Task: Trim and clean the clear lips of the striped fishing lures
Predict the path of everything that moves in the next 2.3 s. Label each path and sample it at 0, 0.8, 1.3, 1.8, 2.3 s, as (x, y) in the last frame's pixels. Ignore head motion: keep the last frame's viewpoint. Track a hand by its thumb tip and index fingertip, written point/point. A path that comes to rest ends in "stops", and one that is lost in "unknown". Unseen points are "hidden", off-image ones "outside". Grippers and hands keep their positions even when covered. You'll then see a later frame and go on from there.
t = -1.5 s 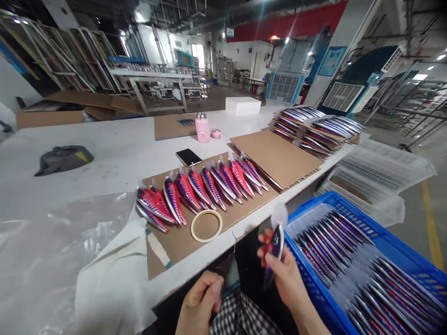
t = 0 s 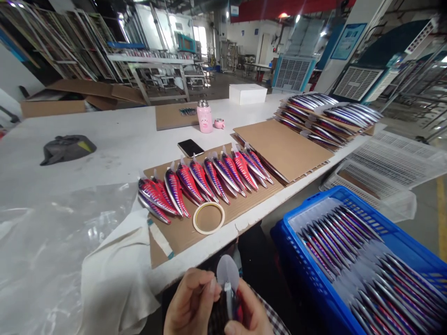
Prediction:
left hand: (218, 284)/(210, 283) (220, 292)/(216, 292) (216, 287)/(215, 276) (220, 289)/(220, 285) (220, 284)/(217, 283)
right hand: (235, 334)/(224, 280) (225, 328)/(229, 280) (230, 325)/(227, 278) (233, 322)/(230, 277) (234, 323)/(229, 278)

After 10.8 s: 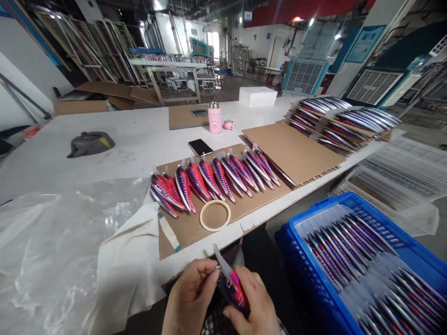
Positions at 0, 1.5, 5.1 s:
left hand: (218, 274)/(215, 270) (216, 272)/(217, 283) outside

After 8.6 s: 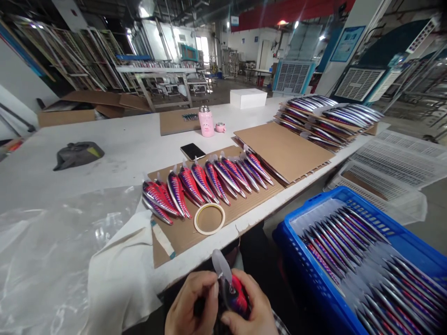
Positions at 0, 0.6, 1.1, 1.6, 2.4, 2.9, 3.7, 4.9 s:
left hand: (216, 286)/(214, 283) (214, 287)/(215, 283) (212, 290)/(214, 286) (214, 295)/(214, 275) (218, 279)/(213, 277) (218, 280)/(211, 275) (218, 280)/(213, 277) (214, 281)/(212, 287)
right hand: (223, 321)/(231, 275) (228, 317)/(231, 274) (224, 326)/(230, 279) (228, 314)/(232, 273) (234, 312)/(232, 273) (235, 310)/(232, 274) (236, 313)/(231, 276) (235, 318)/(228, 277)

